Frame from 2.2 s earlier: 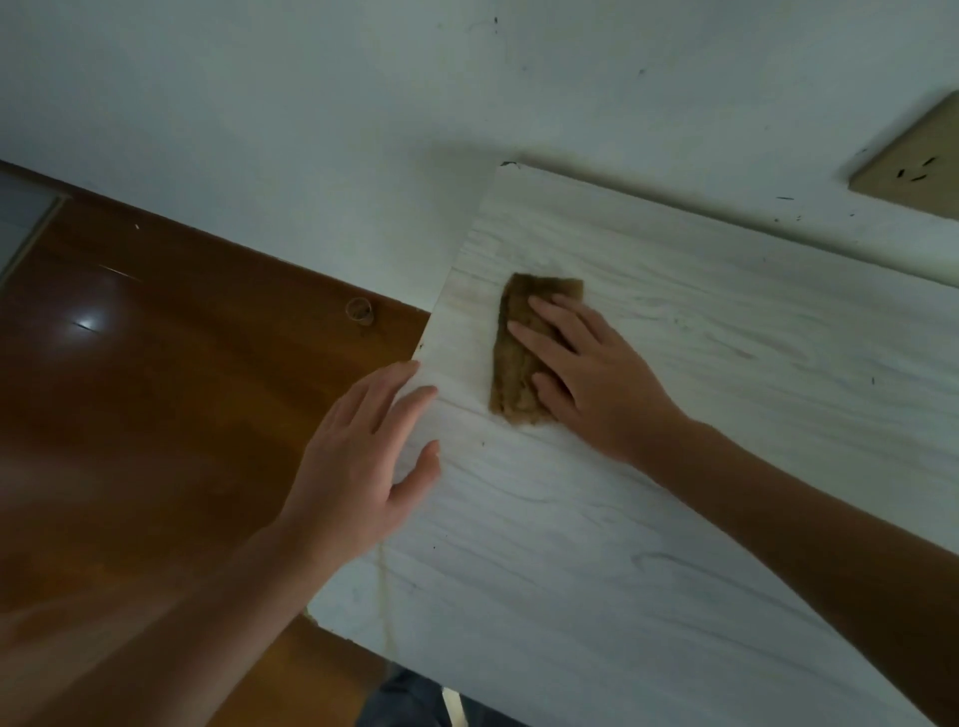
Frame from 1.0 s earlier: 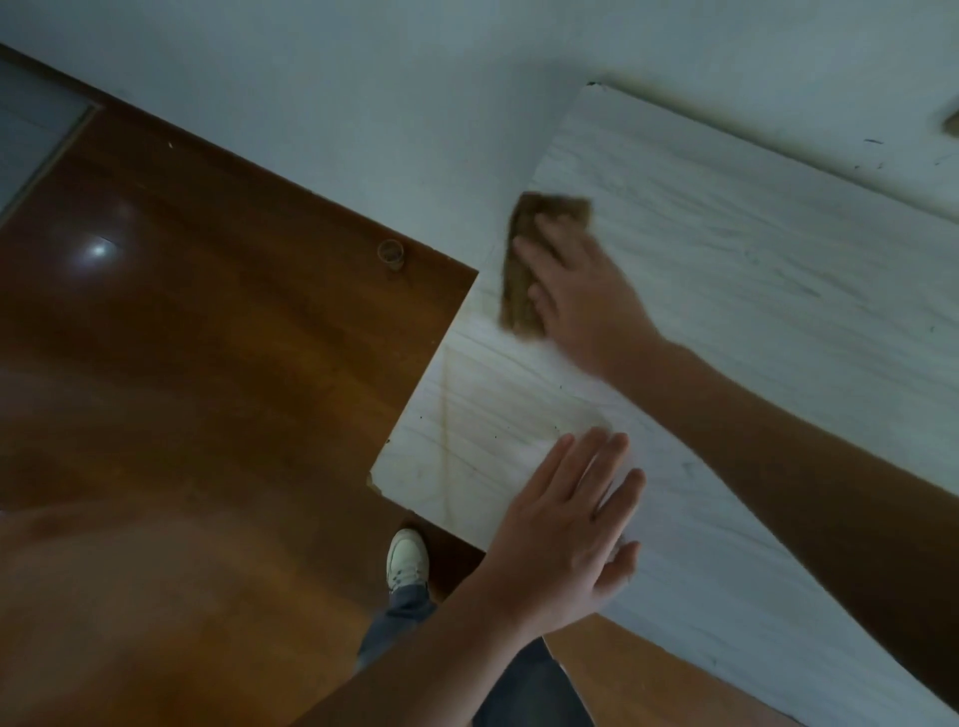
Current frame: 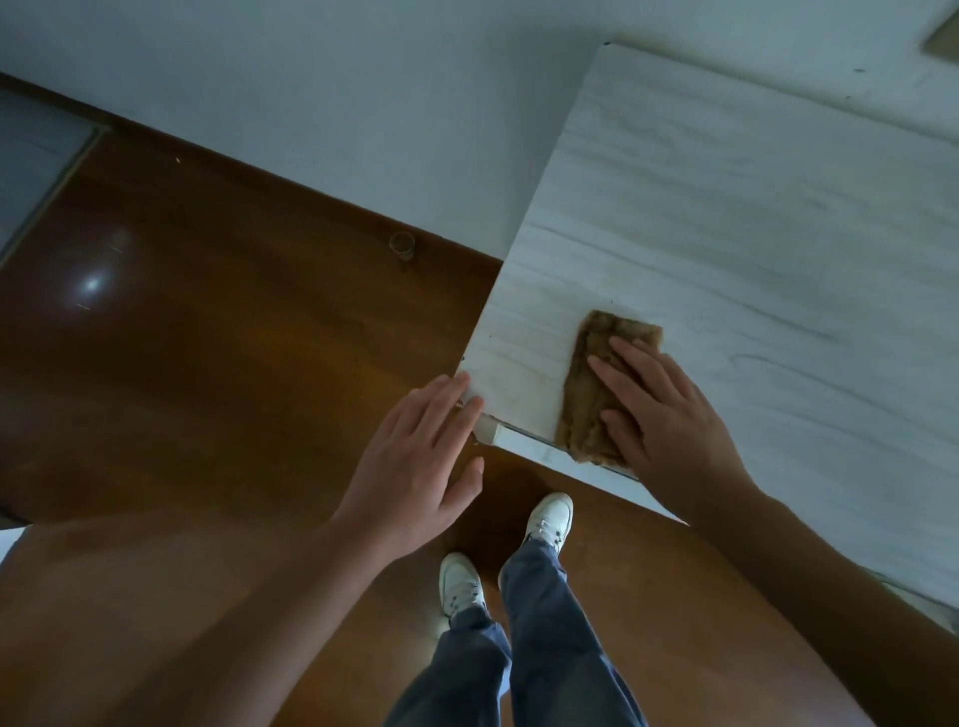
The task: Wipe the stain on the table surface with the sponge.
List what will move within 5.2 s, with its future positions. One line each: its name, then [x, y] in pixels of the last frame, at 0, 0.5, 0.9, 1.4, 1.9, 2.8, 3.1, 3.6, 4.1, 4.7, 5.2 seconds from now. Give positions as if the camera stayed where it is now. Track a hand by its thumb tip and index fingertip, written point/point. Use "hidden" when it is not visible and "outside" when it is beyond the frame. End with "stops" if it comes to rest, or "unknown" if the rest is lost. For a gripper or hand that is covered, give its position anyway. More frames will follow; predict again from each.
brown sponge cloth: [604, 385] [542, 399] [679, 336] [641, 405] [796, 254] [680, 99] [827, 154] [752, 318] [900, 189] [778, 379] [821, 309]
left hand: [480, 457]/[476, 403] [469, 459]/[473, 406] [495, 408]/[489, 362] [550, 343]/[544, 299] [619, 281]/[611, 240] stops
right hand: [606, 410]/[598, 363] [531, 430]/[538, 378] [667, 347]/[688, 306] [638, 433]/[648, 383] [788, 262]/[813, 226] [685, 110]/[687, 84] [825, 164]/[841, 134] [748, 339]/[755, 296] [890, 193]/[924, 177] [756, 390]/[808, 376] [816, 309]/[858, 298]

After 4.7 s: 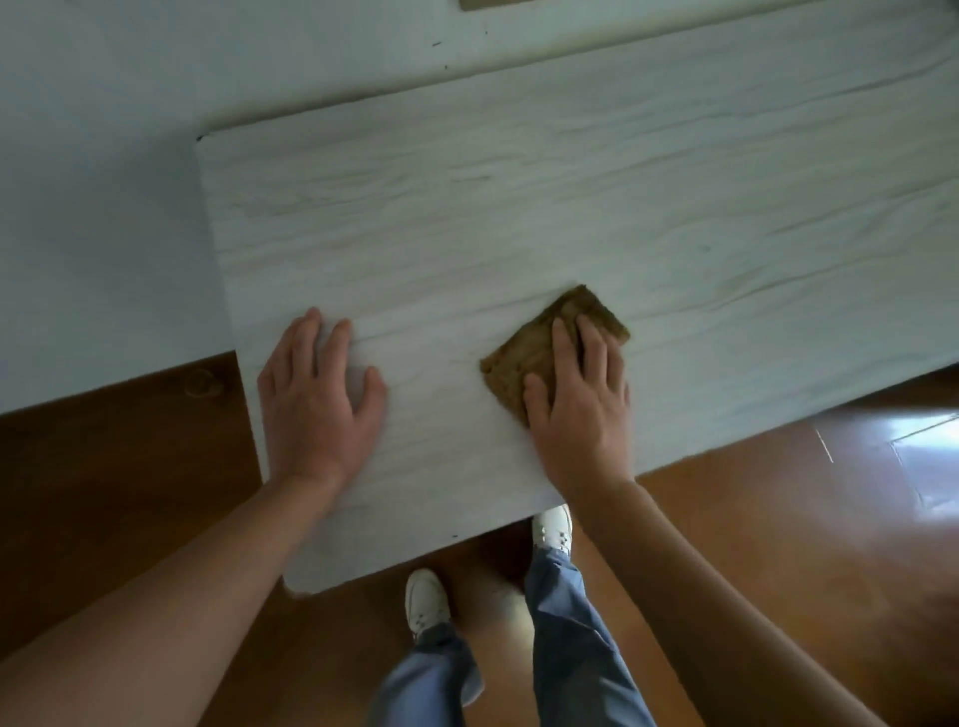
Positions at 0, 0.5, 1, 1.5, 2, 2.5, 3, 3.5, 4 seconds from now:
brown sponge cloth: [548, 352] [543, 264] [483, 371] [592, 456] [504, 558] [352, 518] [334, 524] [543, 472] [664, 438]
left hand: [369, 367]/[340, 326] [368, 368]/[341, 326] [367, 364]/[341, 321] [367, 367]/[342, 324] [365, 371]/[343, 335] [298, 471]/[297, 431] [298, 433]/[288, 394] [385, 417]/[357, 377] [516, 448]/[482, 404]
right hand: [538, 376]/[567, 331] [538, 271]/[562, 237] [463, 398]/[498, 342] [580, 483]/[603, 434] [516, 578]/[520, 544] [364, 539]/[357, 509] [352, 541]/[345, 513] [559, 499]/[557, 467] [680, 465]/[675, 434]

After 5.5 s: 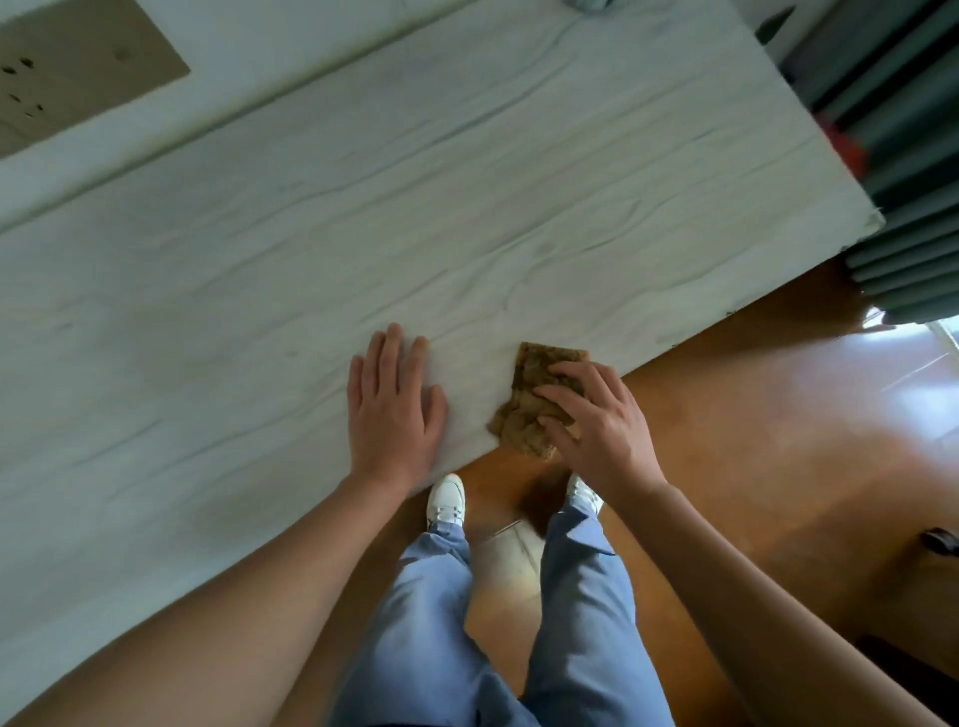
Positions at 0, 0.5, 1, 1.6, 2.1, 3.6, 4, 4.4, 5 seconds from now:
brown sponge cloth: [536, 397] [681, 313] [704, 318] [819, 236] [748, 222] [635, 317] [676, 304] [709, 301] [909, 495]
left hand: [430, 389]/[417, 346] [448, 378]/[413, 350] [647, 266]/[599, 231] [657, 265]/[613, 232] [621, 269]/[587, 247] [535, 378]/[495, 361] [562, 374]/[531, 372] [521, 399]/[493, 389] [627, 415]/[618, 440]
right hand: [549, 415]/[546, 391] [697, 326]/[691, 304] [724, 336]/[704, 320] [841, 250]/[835, 225] [769, 222]/[755, 198] [664, 283]/[652, 269] [690, 276]/[687, 263] [717, 282]/[715, 270] [933, 497]/[944, 495]

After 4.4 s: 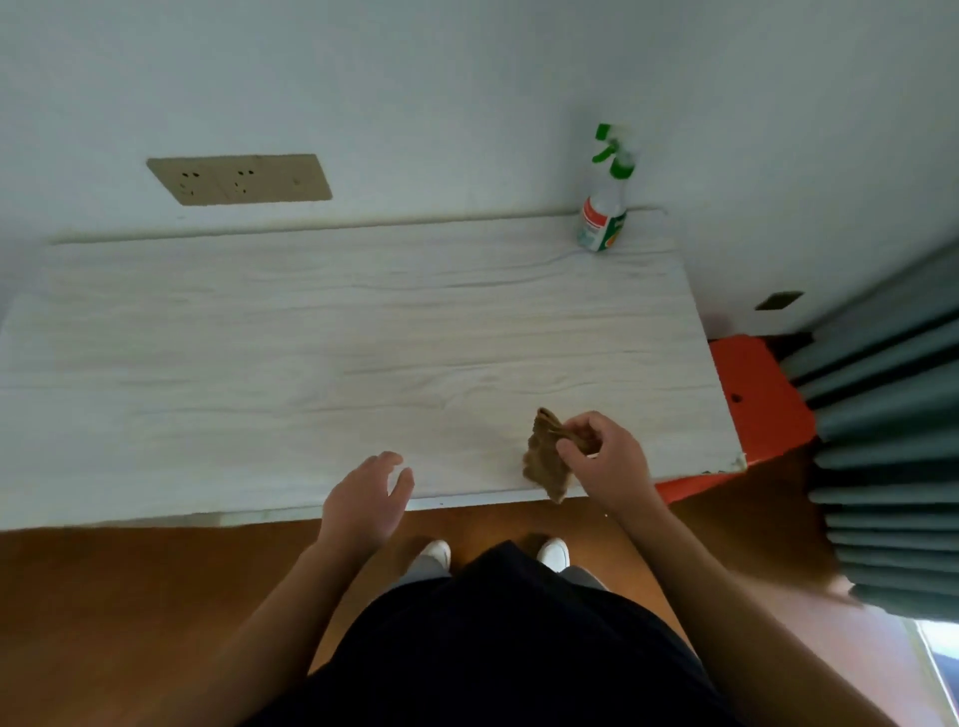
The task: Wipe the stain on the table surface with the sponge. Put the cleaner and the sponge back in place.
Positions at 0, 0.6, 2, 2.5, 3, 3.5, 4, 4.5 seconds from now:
brown sponge cloth: [550, 453] [641, 670] [758, 382] [749, 364] [807, 434] outside outside outside
white and green spray cleaner bottle: [607, 202] [607, 202] [607, 202] [603, 201] [656, 276] [868, 565] [832, 537] outside
left hand: [408, 464]/[401, 453] [475, 511]/[466, 530] [624, 217]/[574, 204] [636, 214]/[607, 197] [688, 313]/[665, 280] [890, 643]/[885, 582] [866, 613]/[854, 568] outside
right hand: [560, 443]/[560, 434] [660, 682]/[662, 679] [777, 383]/[778, 375] [769, 366]/[769, 359] [831, 443]/[831, 437] outside outside outside

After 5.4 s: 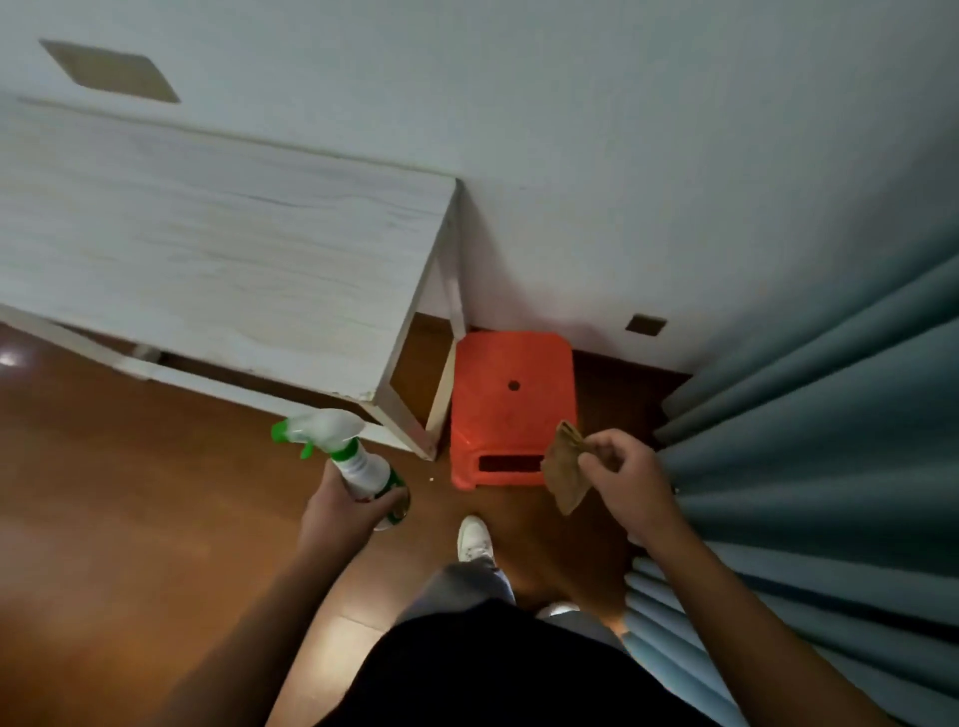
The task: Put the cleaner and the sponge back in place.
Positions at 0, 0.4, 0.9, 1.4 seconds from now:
brown sponge cloth: [566, 468] [513, 414] [481, 393] [505, 400]
white and green spray cleaner bottle: [357, 465] [397, 440] [413, 446] [443, 411]
left hand: [408, 496]/[365, 465] [438, 463]/[403, 441] [448, 456]/[420, 450] [475, 419]/[445, 413]
right hand: [582, 459]/[580, 454] [521, 403]/[522, 398] [492, 376]/[491, 371] [527, 388]/[529, 382]

